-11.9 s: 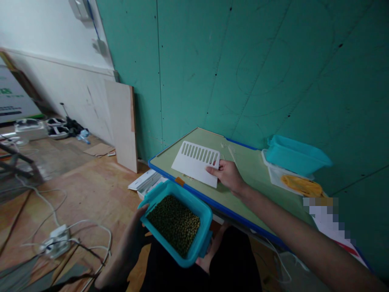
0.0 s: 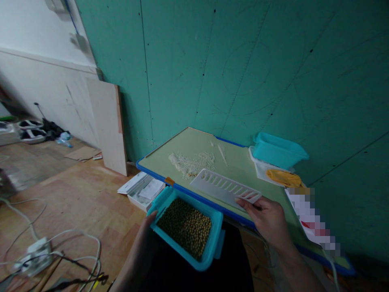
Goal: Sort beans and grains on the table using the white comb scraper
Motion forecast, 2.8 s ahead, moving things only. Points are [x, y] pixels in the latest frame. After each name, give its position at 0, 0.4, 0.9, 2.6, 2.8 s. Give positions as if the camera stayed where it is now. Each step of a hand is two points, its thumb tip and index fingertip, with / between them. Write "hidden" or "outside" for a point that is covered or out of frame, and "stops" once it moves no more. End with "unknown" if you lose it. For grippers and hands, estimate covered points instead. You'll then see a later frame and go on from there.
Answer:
white comb scraper: [226, 189] [233, 182] [229, 184] [222, 176] [221, 178]
right hand: [238, 199]/[235, 199] [244, 192]/[243, 194] [239, 192]/[237, 193] [232, 183]/[230, 182] [231, 186]/[229, 184]

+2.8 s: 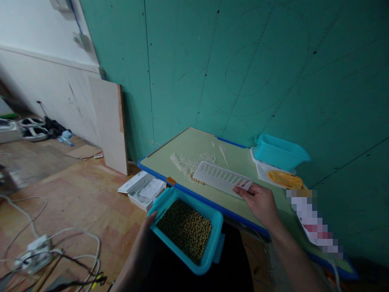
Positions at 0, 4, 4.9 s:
white comb scraper: [222, 178] [209, 167] [207, 169]
right hand: [233, 186]/[231, 184] [218, 173]/[219, 173] [216, 176]/[218, 176]

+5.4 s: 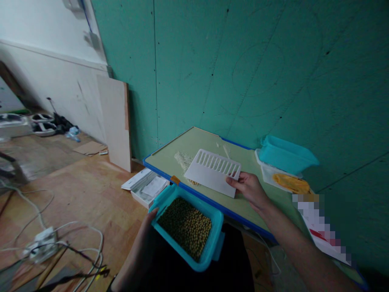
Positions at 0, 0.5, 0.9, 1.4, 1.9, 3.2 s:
white comb scraper: [213, 172] [220, 177] [221, 179] [219, 179] [219, 177] [215, 179]
right hand: [224, 178]/[224, 179] [232, 184]/[231, 185] [233, 185]/[233, 186] [231, 185]/[231, 186] [231, 185]/[230, 185] [226, 186]/[225, 185]

